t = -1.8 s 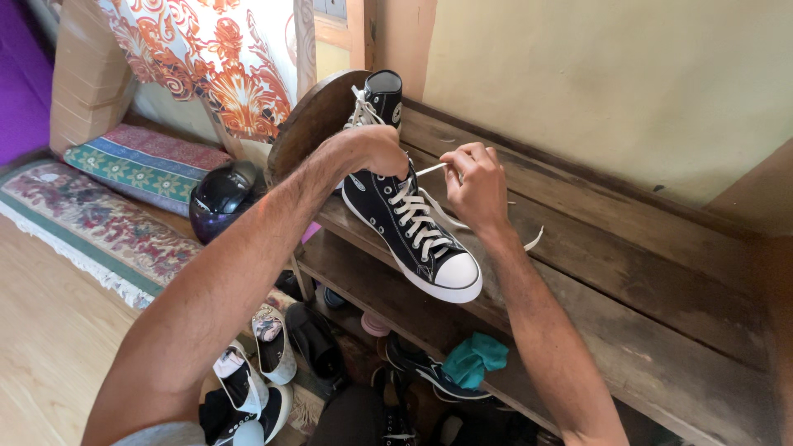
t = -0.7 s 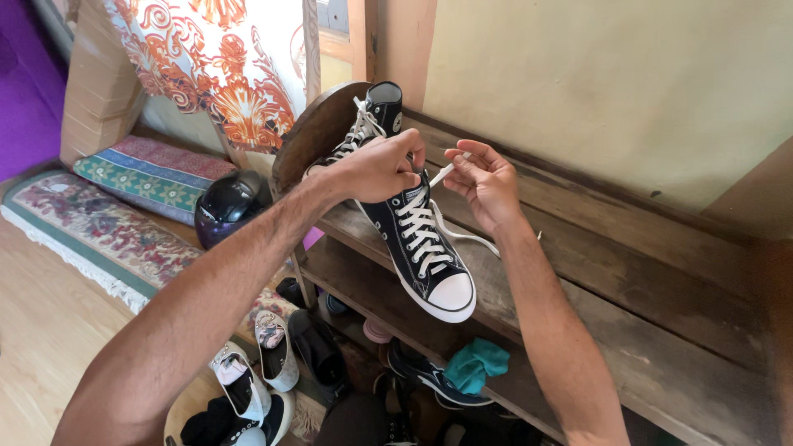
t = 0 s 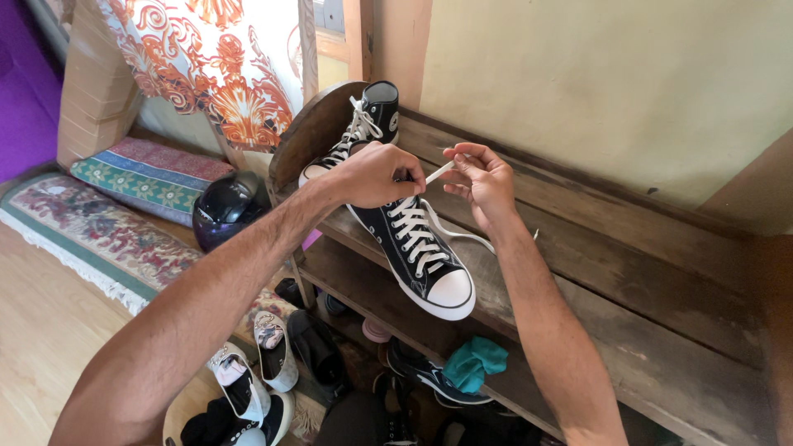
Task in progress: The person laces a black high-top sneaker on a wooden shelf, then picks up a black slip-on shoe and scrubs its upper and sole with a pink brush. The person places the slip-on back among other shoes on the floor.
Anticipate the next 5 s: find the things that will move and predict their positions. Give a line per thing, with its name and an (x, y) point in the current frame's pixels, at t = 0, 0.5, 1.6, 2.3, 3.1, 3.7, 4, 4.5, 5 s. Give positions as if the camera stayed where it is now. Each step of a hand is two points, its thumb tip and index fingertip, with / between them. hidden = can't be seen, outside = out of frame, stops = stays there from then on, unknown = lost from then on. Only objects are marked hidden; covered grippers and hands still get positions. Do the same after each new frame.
black high-top sneaker: (416, 240) (414, 243) (413, 242) (411, 244) (401, 257) (405, 265) (405, 265) (405, 265) (414, 258)
white shoelace: (419, 217) (418, 219) (418, 217) (413, 223) (410, 232) (482, 218) (522, 231) (534, 254) (447, 237)
left hand: (417, 191)/(418, 188) (415, 191)/(419, 189) (409, 182)/(420, 168) (407, 181)/(421, 177) (412, 218)/(417, 201) (474, 217)/(466, 222) (482, 224)/(471, 227) (505, 248)/(496, 248) (423, 190)/(432, 181)
right hand: (458, 156)/(458, 149) (450, 161)/(447, 155) (436, 193)/(440, 212) (424, 199)/(427, 209) (406, 205)/(420, 212) (533, 219)/(550, 248) (622, 234)/(624, 261) (683, 253)/(662, 277) (538, 231)/(528, 209)

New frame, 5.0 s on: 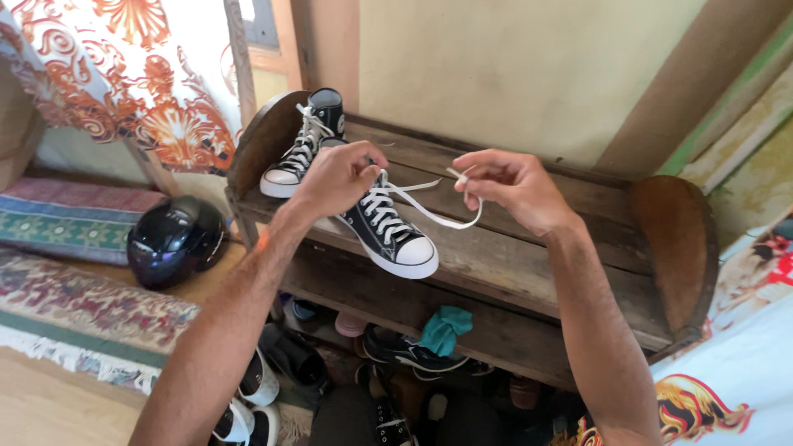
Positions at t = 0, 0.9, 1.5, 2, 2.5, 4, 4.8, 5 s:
white shoelace: (401, 203) (374, 207) (375, 209) (366, 200) (358, 198) (366, 207) (363, 202) (370, 202)
left hand: (374, 170)/(381, 162) (347, 189)/(350, 168) (346, 188)/(353, 162) (321, 194)/(323, 160) (279, 203)/(275, 172) (345, 201)/(340, 206) (292, 219)/(286, 219) (317, 187)/(302, 175)
right hand: (469, 185)/(460, 170) (377, 180)/(371, 173) (374, 187)/(359, 177) (384, 188)/(388, 188) (378, 184)/(392, 188) (373, 186)/(375, 186) (376, 180)/(368, 177) (376, 179)/(371, 175)

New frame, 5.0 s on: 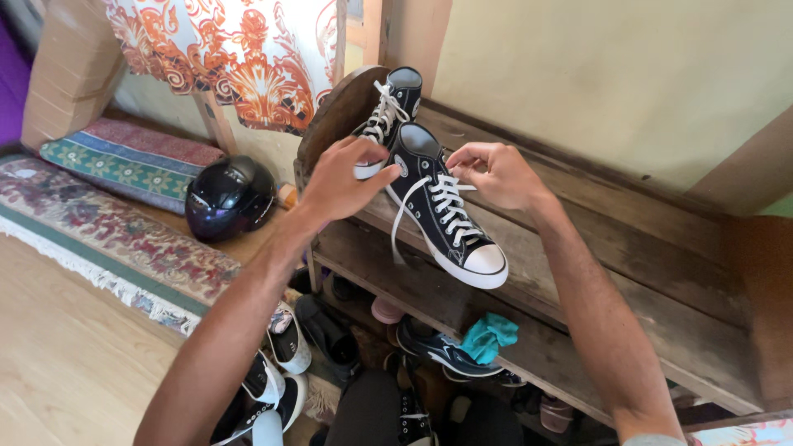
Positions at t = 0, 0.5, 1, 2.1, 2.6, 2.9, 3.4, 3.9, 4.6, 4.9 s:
black high-top sneaker: (447, 213) (444, 223) (455, 212) (459, 205) (465, 204) (495, 210) (524, 237) (525, 238) (524, 233) (526, 244)
white shoelace: (446, 199) (446, 199) (446, 199) (446, 199) (446, 199) (446, 199) (446, 199) (504, 216) (510, 210) (512, 204)
left hand: (396, 172)/(381, 157) (459, 179)/(423, 169) (448, 170)/(445, 164) (440, 166)/(424, 160) (440, 164)/(440, 158) (468, 163)/(466, 160) (506, 174)/(505, 175) (514, 174)/(511, 169) (493, 173)/(472, 172) (493, 190)/(477, 193)
right hand: (456, 172)/(450, 167) (457, 243)/(458, 206) (439, 276)/(447, 222) (430, 263)/(441, 218) (432, 262)/(444, 217) (451, 272)/(467, 225) (519, 262)/(533, 223) (528, 196)/(522, 189) (551, 193)/(543, 208) (563, 198)/(560, 187)

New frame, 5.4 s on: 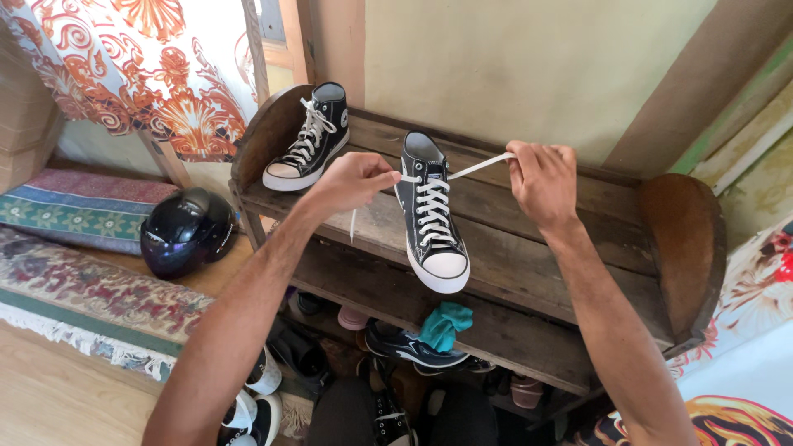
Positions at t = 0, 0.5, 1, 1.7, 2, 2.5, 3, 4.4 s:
white shoelace: (434, 193) (429, 205) (435, 213) (457, 219) (481, 213) (471, 220) (446, 204) (430, 199)
left hand: (400, 176)/(393, 182) (386, 157)/(398, 165) (427, 171)/(441, 156) (474, 169)/(465, 171) (480, 180)/(467, 182) (482, 193)/(474, 189) (452, 198)/(445, 183) (426, 180)/(425, 188)
right hand: (510, 157)/(513, 153) (534, 176)/(511, 160) (538, 175)/(536, 165) (528, 228)/(500, 197) (515, 198)/(505, 183) (490, 188)/(485, 175) (481, 185)/(480, 176) (471, 178)/(468, 167)

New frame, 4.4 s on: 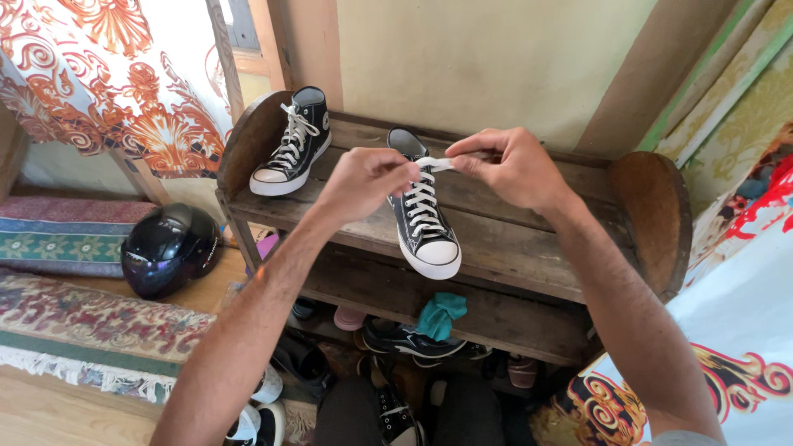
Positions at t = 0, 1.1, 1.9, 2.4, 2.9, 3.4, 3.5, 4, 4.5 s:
left hand: (414, 170)/(413, 179) (334, 208)/(325, 201) (406, 191)/(398, 186) (381, 182)/(376, 180) (403, 174)/(410, 169) (424, 149)/(422, 144) (429, 145)/(425, 139) (435, 174)/(417, 153) (422, 177)/(416, 172)
right hand: (457, 165)/(452, 155) (491, 179)/(489, 170) (444, 176)/(440, 166) (453, 173)/(456, 180) (464, 146)/(456, 155) (431, 161)/(423, 155) (426, 167)/(419, 160) (429, 153)/(422, 158) (430, 151)/(424, 145)

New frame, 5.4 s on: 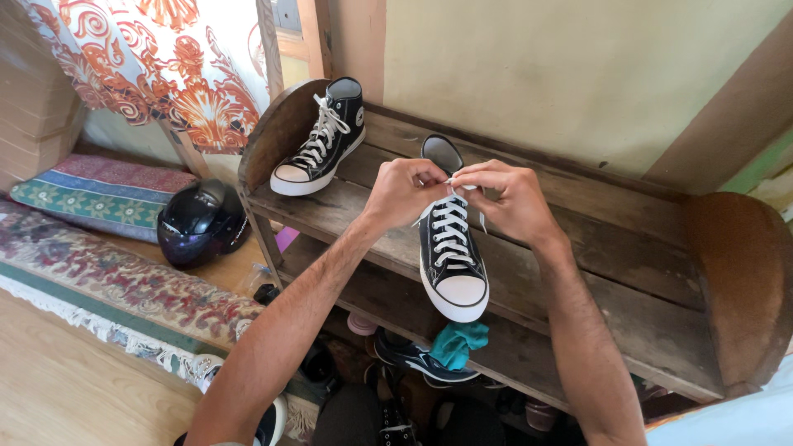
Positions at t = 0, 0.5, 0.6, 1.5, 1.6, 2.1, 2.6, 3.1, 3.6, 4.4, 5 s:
black high-top sneaker: (451, 237) (451, 237) (451, 237) (451, 237) (451, 237) (451, 237) (448, 239) (449, 237) (376, 190) (349, 167) (349, 167)
white shoelace: (451, 202) (452, 201) (452, 200) (451, 200) (452, 201) (387, 152) stops
left hand: (450, 188)/(446, 183) (449, 185)/(442, 186) (444, 165)/(448, 183) (409, 195)/(400, 193) (409, 195)/(400, 194) (424, 222)/(410, 207) (460, 293)/(438, 237) (448, 291)/(428, 248) (377, 263)/(344, 216) (340, 217)/(310, 199) (340, 220)/(310, 199)
right hand: (461, 192)/(454, 179) (457, 184)/(454, 168) (457, 185)/(455, 171) (486, 193)/(494, 190) (486, 195)/(495, 192) (464, 178)/(471, 169) (422, 179)/(444, 179) (426, 173)/(452, 176) (385, 123)/(406, 133) (363, 107)/(381, 121) (362, 105)/(379, 118)

